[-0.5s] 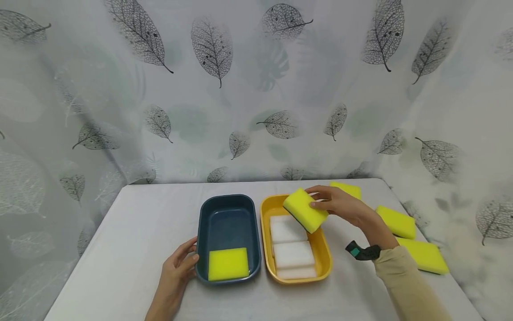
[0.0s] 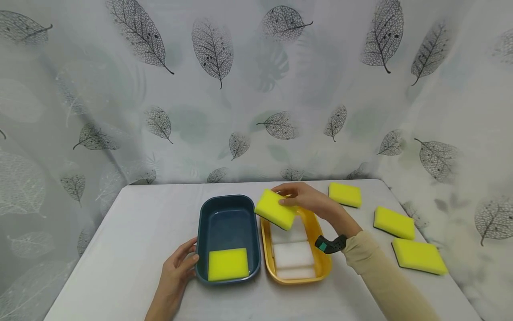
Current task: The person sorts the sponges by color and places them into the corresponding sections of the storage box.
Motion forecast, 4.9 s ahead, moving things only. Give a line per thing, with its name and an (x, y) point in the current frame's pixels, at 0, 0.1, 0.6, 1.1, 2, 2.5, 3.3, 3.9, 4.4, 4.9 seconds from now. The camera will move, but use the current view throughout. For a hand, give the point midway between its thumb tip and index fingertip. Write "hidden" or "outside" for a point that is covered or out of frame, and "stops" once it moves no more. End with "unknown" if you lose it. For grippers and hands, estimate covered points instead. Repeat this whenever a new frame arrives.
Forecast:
yellow sponge: (276, 210) (268, 209) (244, 215) (231, 219) (227, 232) (228, 237) stops
right hand: (278, 197) (271, 197) (242, 203) (228, 208) (223, 222) (225, 227) (223, 227) (251, 205) (285, 188) (313, 185)

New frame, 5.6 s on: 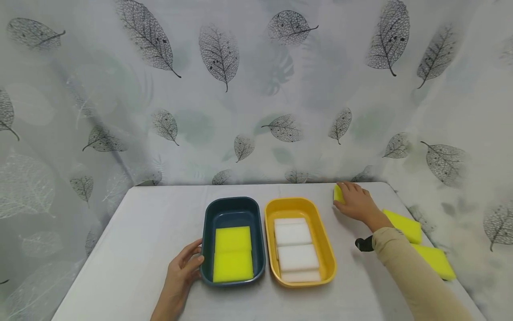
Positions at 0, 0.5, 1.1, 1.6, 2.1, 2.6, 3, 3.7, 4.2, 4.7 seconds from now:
yellow sponge: (347, 196) (349, 196) (347, 195) (331, 190) (313, 186) (290, 188) (268, 193) (241, 205) (233, 211) (233, 212)
right hand: (338, 192) (347, 195) (345, 194) (330, 188) (313, 186) (289, 188) (269, 197) (242, 208) (234, 216) (233, 216)

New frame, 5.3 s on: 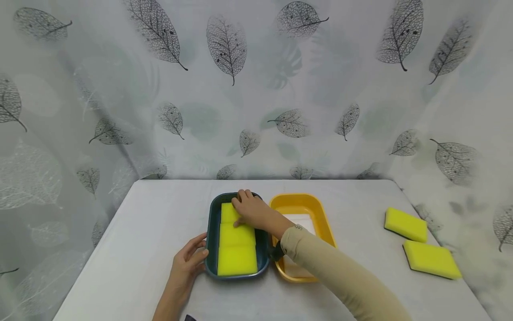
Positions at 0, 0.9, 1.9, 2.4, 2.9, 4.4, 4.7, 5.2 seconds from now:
right hand: (236, 216) (236, 218) (241, 215) (254, 212) (278, 211) (399, 195) (419, 207) (419, 216)

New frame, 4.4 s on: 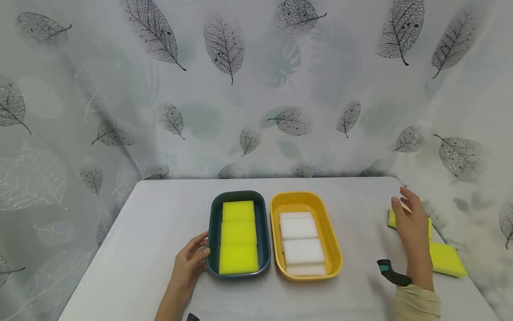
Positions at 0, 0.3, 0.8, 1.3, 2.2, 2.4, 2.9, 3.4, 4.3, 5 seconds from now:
yellow sponge: (410, 224) (410, 224) (407, 220) (404, 219) (404, 218) (399, 217) (385, 210) (354, 197) (273, 206) (240, 212)
right hand: (401, 193) (422, 204) (423, 213) (416, 217) (421, 216) (420, 212) (406, 204) (371, 193) (288, 198) (254, 203)

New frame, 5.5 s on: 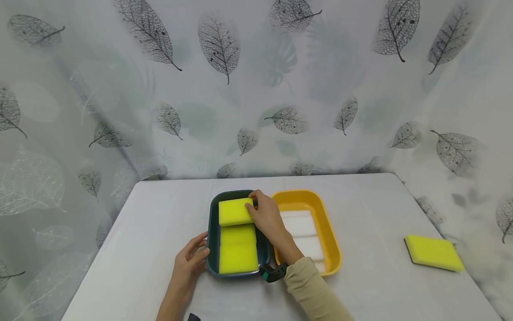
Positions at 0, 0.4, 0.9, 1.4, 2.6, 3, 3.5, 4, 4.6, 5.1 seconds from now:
right hand: (249, 201) (247, 203) (248, 204) (245, 204) (263, 212) (296, 211) (336, 218) (366, 233) (405, 242) (424, 243)

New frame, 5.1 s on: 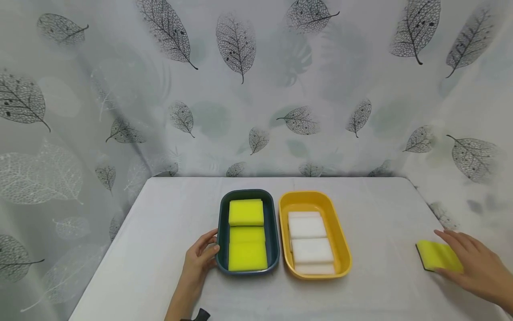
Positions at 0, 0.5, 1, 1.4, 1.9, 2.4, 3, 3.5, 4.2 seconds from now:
yellow sponge: (446, 259) (446, 259) (445, 258) (431, 255) (396, 245) (372, 238) (330, 238) (290, 235) (251, 238)
right hand: (437, 249) (445, 260) (443, 260) (426, 252) (393, 242) (369, 236) (328, 237) (290, 237) (250, 240)

